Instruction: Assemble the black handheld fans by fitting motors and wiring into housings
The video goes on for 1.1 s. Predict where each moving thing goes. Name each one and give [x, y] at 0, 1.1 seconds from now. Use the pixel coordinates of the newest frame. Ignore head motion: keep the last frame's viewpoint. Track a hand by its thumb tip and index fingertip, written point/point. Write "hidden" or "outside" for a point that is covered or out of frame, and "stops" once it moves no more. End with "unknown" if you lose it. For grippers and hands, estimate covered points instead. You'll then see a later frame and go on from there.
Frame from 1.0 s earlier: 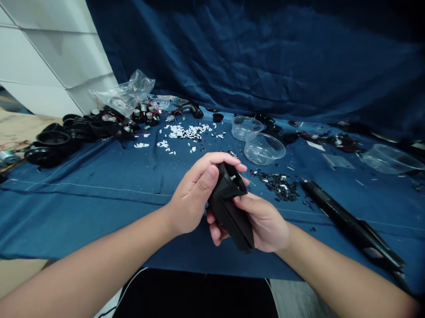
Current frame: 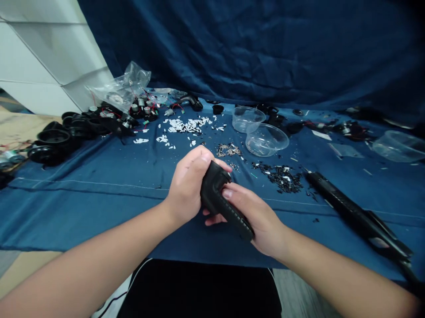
black fan housing with handle: [224, 200] [216, 174]
left hand: [211, 149]/[213, 171] [235, 155]/[223, 155]
right hand: [224, 187]/[208, 196] [212, 183]/[213, 149]

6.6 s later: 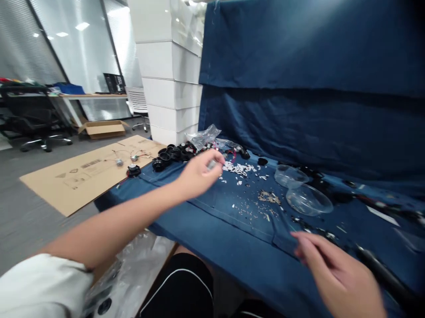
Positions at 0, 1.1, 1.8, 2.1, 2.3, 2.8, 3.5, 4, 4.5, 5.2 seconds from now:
small silver motor with wires: [212, 163] [261, 216] [293, 199] [283, 213] [280, 219] [300, 268] [304, 275] [307, 273] [297, 266] [274, 259]
left hand: [220, 165]/[220, 164] [256, 216]/[282, 201] [232, 184]/[229, 180] [228, 185]/[225, 180] [228, 185]/[224, 179] [231, 188]/[227, 183] [266, 234]/[265, 231] [266, 256]/[262, 258] [260, 258]/[268, 250] [257, 254]/[261, 247]
right hand: [294, 239]/[288, 235] [259, 207]/[258, 208] [297, 198]/[290, 194] [277, 212]/[281, 210] [274, 219]/[281, 217] [285, 260]/[301, 272] [284, 263]/[303, 277] [295, 267]/[301, 276] [287, 262]/[291, 267] [265, 258]/[268, 255]

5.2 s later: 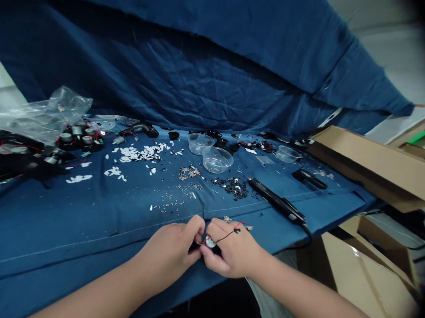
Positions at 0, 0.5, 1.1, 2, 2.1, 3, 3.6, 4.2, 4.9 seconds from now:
small silver motor with wires: [210, 241] [207, 242] [215, 239] [210, 240] [208, 239] [209, 236] [210, 234] [202, 176] [200, 175]
left hand: [195, 249]/[196, 241] [195, 250]/[196, 242] [201, 249]/[200, 239] [201, 246]/[199, 237] [201, 246]/[200, 236] [213, 259]/[206, 259] [160, 213]/[157, 212] [130, 180]/[124, 176] [166, 147]/[163, 139]
right hand: [203, 248]/[205, 240] [199, 251]/[201, 241] [204, 247]/[208, 243] [200, 247]/[204, 241] [200, 247]/[204, 241] [209, 249]/[205, 248] [207, 242]/[201, 233] [199, 177]/[198, 175] [204, 170]/[196, 178]

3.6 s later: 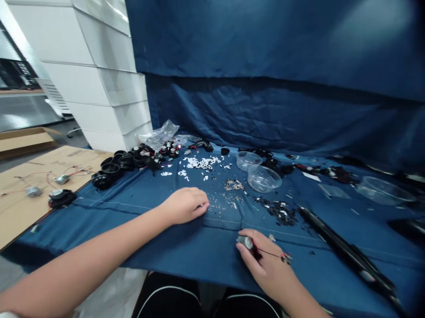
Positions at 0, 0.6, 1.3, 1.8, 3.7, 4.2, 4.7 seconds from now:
small silver motor with wires: [246, 241] [245, 188] [244, 187] [250, 181] hidden [235, 190] [239, 206]
round black motor mount: [224, 151] [224, 151] [224, 151] [231, 142] hidden [225, 193] [227, 211]
left hand: [209, 208]/[207, 207] [191, 180]/[188, 176] [219, 159]/[217, 153] [242, 143]/[237, 141] unknown
right hand: [242, 245]/[238, 237] [243, 189]/[242, 187] [248, 183]/[240, 189] [257, 177]/[247, 181] unknown

